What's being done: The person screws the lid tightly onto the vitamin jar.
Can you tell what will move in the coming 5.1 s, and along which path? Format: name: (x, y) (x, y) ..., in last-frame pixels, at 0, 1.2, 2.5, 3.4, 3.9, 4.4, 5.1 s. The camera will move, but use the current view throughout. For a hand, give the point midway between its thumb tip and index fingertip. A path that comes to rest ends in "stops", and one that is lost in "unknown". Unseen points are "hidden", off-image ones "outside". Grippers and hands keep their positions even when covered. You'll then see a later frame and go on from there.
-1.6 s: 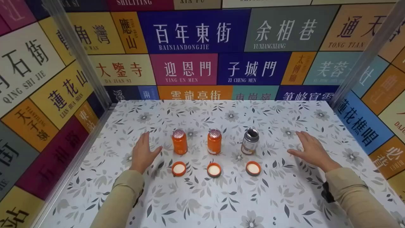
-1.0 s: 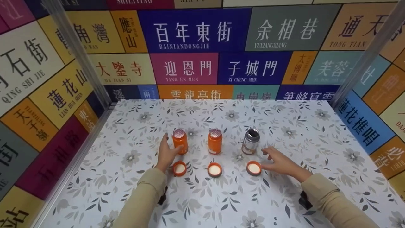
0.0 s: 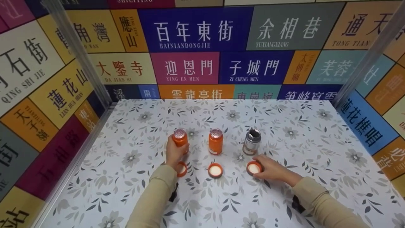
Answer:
orange vitamin jar: (181, 142) (181, 142) (182, 143) (212, 164) (226, 178) stops
gray lid with orange inner rim: (254, 168) (255, 168) (255, 169) (252, 161) (245, 167) (244, 168) (234, 172)
left hand: (186, 137) (184, 139) (185, 138) (217, 159) (233, 174) stops
right hand: (257, 164) (257, 166) (257, 167) (253, 159) (246, 165) (243, 164) (234, 171)

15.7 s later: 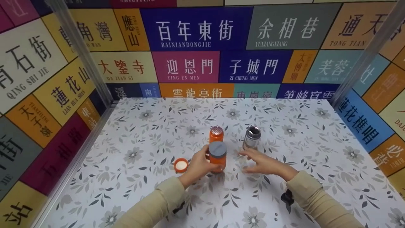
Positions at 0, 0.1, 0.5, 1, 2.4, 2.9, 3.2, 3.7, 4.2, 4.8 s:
orange vitamin jar: (218, 160) (212, 154) (195, 141) (184, 143) stops
orange vitamin jar: (216, 136) (216, 136) (216, 136) (216, 136) (217, 138) (217, 138) (218, 139) (228, 146) (234, 152) (235, 152)
gray lid with orange inner rim: (218, 149) (211, 144) (193, 131) (183, 133) stops
orange lid: (181, 165) (181, 165) (181, 165) (181, 165) (183, 164) (183, 164) (183, 164) (186, 161) (202, 152) (220, 146)
left hand: (223, 153) (217, 148) (199, 136) (188, 139) (187, 161) (187, 164) (187, 164) (192, 161) (206, 150) (225, 144)
right hand: (245, 158) (246, 160) (248, 164) (248, 166) (223, 136) (221, 134) (221, 135) (231, 142) (236, 149) (236, 150)

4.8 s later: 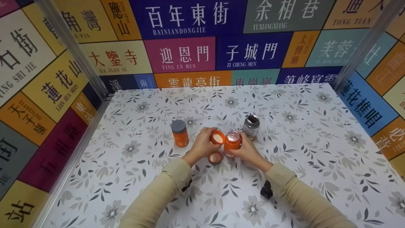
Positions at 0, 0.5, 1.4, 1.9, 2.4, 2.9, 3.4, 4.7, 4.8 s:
orange lid: (218, 137) (220, 134) (233, 133) (236, 137) (236, 139) (234, 136) stops
left hand: (223, 134) (226, 131) (241, 131) (243, 135) (240, 136) stops

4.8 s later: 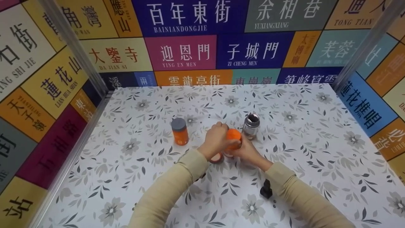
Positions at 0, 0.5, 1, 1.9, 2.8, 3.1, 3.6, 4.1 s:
orange vitamin jar: (232, 145) (232, 145) (232, 145) (231, 145) (231, 146) (232, 146) (232, 146) (224, 131)
orange lid: (234, 135) (233, 135) (233, 135) (233, 135) (234, 136) (234, 136) (234, 136) (225, 121)
left hand: (238, 134) (236, 130) (238, 133) (237, 127) (238, 134) (239, 135) (238, 134) (230, 119)
right hand: (234, 138) (234, 139) (234, 138) (234, 138) (234, 138) (234, 139) (234, 139) (246, 140)

